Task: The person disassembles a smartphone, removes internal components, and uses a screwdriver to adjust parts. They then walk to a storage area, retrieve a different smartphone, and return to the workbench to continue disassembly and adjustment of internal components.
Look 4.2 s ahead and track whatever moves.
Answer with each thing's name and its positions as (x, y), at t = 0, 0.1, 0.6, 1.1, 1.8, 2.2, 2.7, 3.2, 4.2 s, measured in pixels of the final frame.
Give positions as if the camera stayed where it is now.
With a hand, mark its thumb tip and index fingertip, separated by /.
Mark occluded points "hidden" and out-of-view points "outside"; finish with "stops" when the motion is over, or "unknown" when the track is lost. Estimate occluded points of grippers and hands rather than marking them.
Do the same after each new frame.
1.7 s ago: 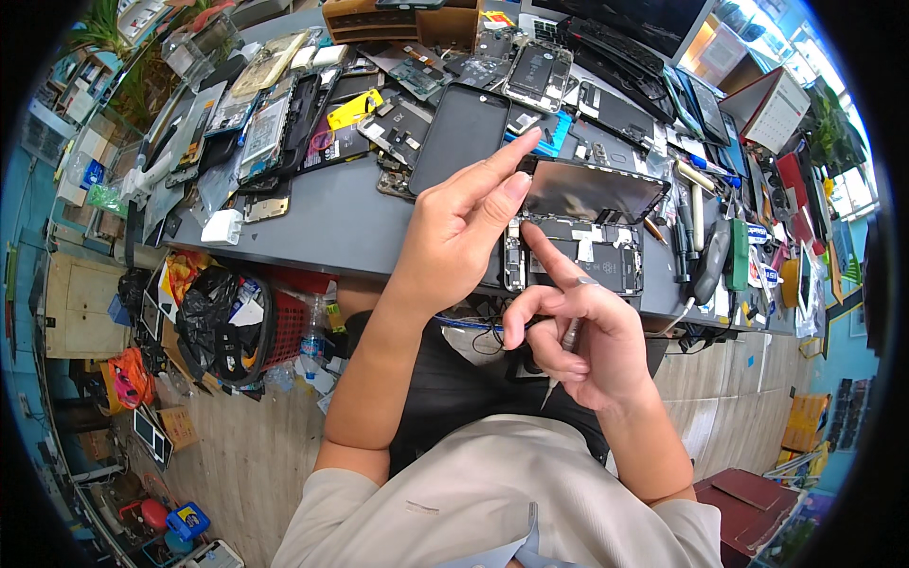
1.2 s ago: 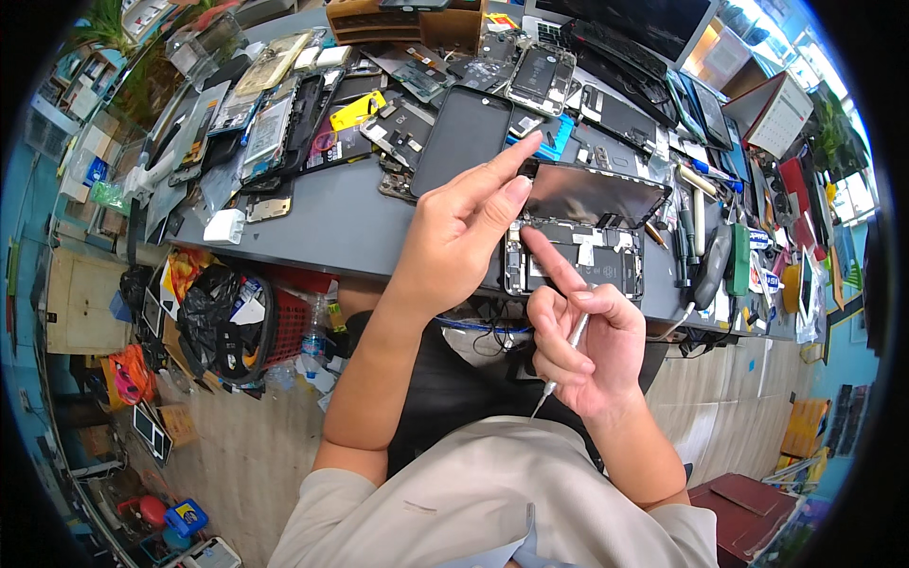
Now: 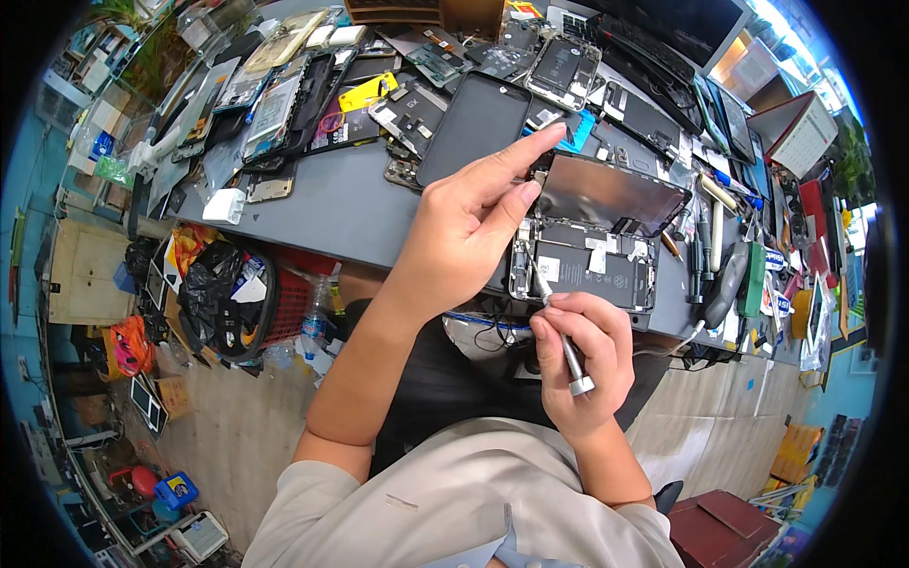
silver precision screwdriver: (561, 331) (555, 333) (550, 333) (540, 327) stops
right hand: (528, 323)/(550, 311) (525, 325)/(546, 312) (522, 325)/(541, 312) (518, 324)/(527, 312) stops

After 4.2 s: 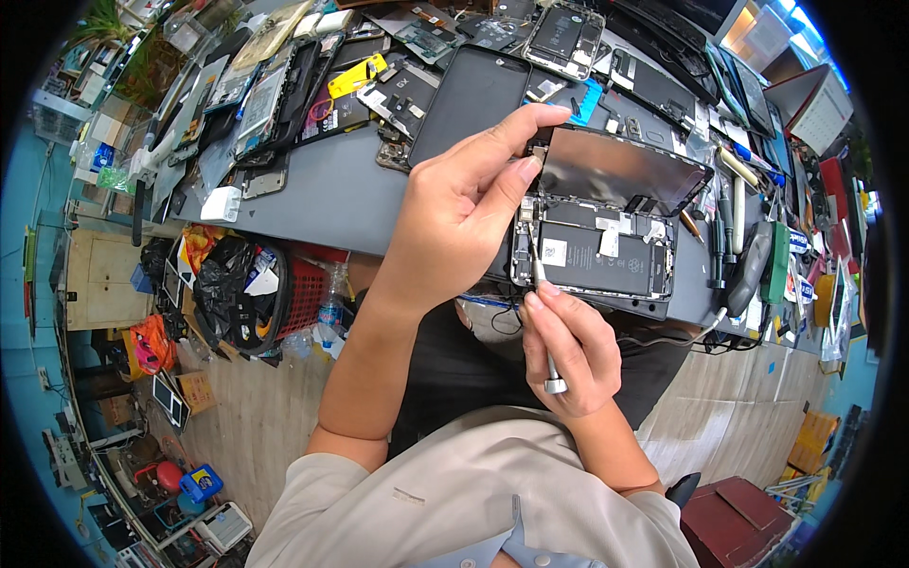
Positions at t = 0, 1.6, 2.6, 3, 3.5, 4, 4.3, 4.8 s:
silver precision screwdriver: (545, 318) (626, 347) (570, 256) (583, 275) (594, 4) (386, 86) (385, 98) hidden
black smartphone with loose screen: (606, 209) (602, 218) (586, 178) (585, 182) (592, 244) (584, 274) (594, 275) (623, 255)
small metal camera bracket: (527, 210) hidden hidden hidden (508, 48) (337, 159) (323, 184) (323, 184)
left hand: (529, 170)/(545, 116) (541, 173)/(558, 120) (505, 146)/(558, 107) (512, 147)/(561, 107) (565, 200)/(579, 176) (568, 289)/(606, 225) (575, 290)/(621, 222) (596, 269)/(624, 181)
right hand: (526, 316)/(529, 299) (574, 316)/(613, 300) (572, 227)/(554, 207) (579, 233)/(559, 213) (545, 33)/(557, 49) (380, 130)/(394, 126) (371, 132)/(401, 113) (639, 120)/(637, 107)

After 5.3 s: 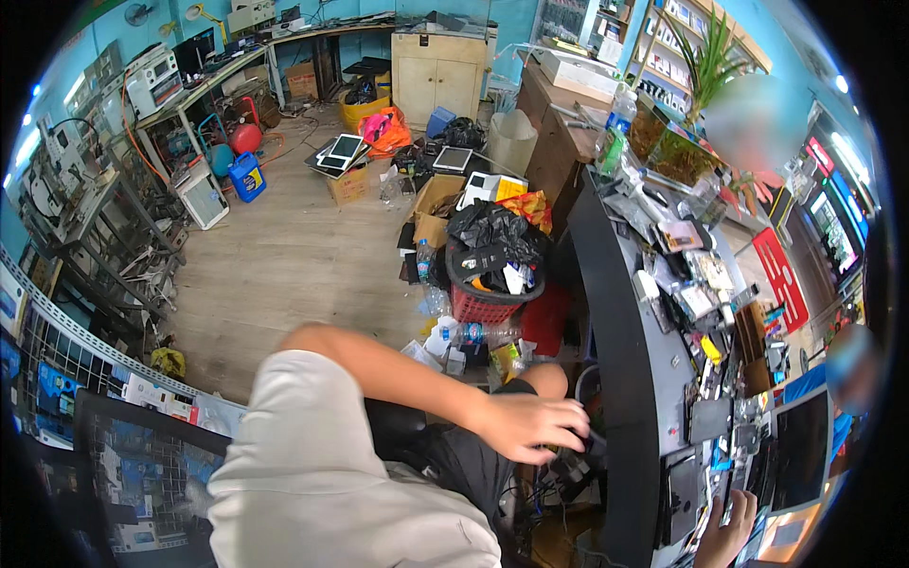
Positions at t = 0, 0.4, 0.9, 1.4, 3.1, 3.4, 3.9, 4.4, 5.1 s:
left hand: (546, 457)/(578, 449) (387, 437)/(396, 419) (359, 436)/(350, 430) (317, 451)/(313, 445) (281, 320)/(286, 324) (249, 270)/(250, 284) (210, 282)/(216, 288) (171, 202)/(174, 209) (241, 157)/(240, 164)
right hand: (717, 497)/(732, 489) outside outside outside (469, 262)/(470, 272) (378, 181)/(383, 186) (290, 119)/(292, 127) (323, 190)/(328, 198) (342, 183)/(347, 192)

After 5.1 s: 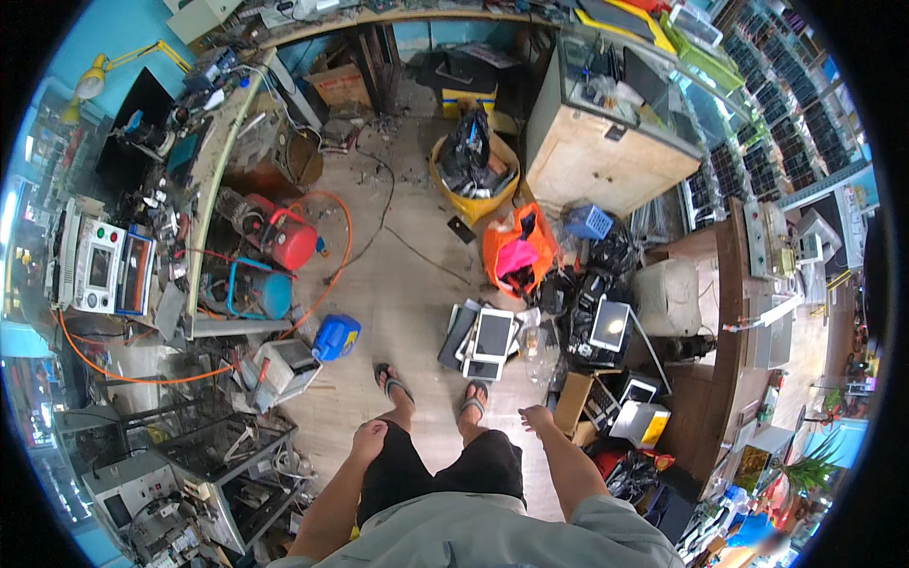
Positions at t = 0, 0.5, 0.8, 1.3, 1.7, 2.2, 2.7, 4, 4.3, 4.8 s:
left hand: (384, 423)/(383, 423) (316, 357)/(318, 362) (303, 298)/(305, 302) (323, 254)/(327, 260) (337, 180)/(340, 187) (350, 130)/(350, 135) (369, 127)/(368, 134) (379, 108)/(376, 110) (395, 100)/(392, 102) (399, 104)/(393, 108)
right hand: (511, 409)/(514, 413) (489, 355)/(494, 359) (464, 340)/(468, 345) (476, 311)/(473, 315) (500, 202)/(498, 210) (460, 233)/(455, 235) (485, 163)/(482, 170) (436, 211)/(429, 217) (403, 230)/(397, 234) (501, 226)/(496, 227)

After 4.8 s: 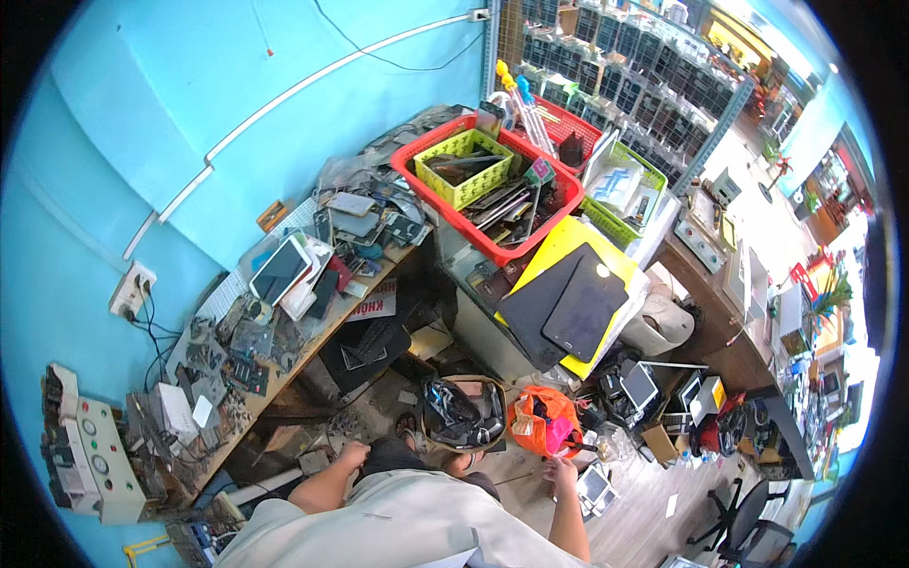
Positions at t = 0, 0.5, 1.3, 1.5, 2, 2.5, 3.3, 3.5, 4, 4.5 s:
left hand: (370, 446)/(369, 452) (383, 401)/(382, 405) (382, 356)/(378, 362) (446, 252)/(442, 246) (477, 213)/(486, 211) (491, 226)/(482, 204) (460, 182)/(464, 168) (451, 188)/(448, 171) (437, 179)/(431, 160) (441, 179)/(432, 162)
right hand: (550, 457)/(548, 461) (506, 509)/(500, 515) (516, 480)/(513, 486) (506, 499)/(501, 504) (511, 500)/(504, 503) (513, 497)/(507, 501) (521, 496)/(514, 501) stops

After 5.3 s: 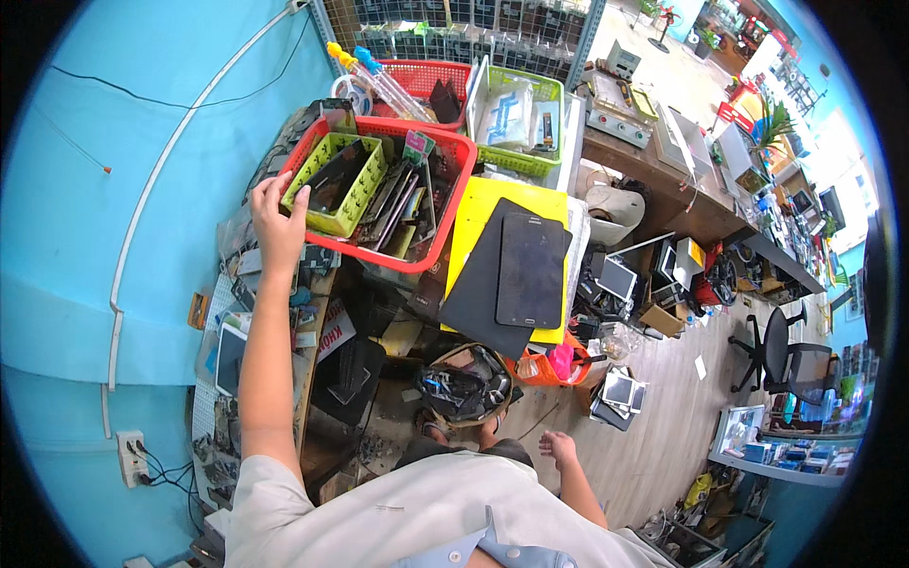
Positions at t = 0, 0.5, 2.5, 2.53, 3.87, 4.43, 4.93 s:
white-framed tablet: (230, 361) (230, 361) (221, 362) (220, 361) (211, 407) stops
left hand: (306, 189)/(290, 176) (352, 348)/(351, 360) (237, 359)/(239, 357) (236, 359)/(238, 357) (221, 408)/(224, 402) (253, 391)/(252, 392) (267, 353)/(271, 373)
right hand: (545, 431)/(541, 436) (553, 415)/(551, 420) (528, 432)/(530, 435) (528, 430)/(529, 434) (532, 414)/(535, 422) (532, 435)/(537, 434) (542, 434)/(544, 428)

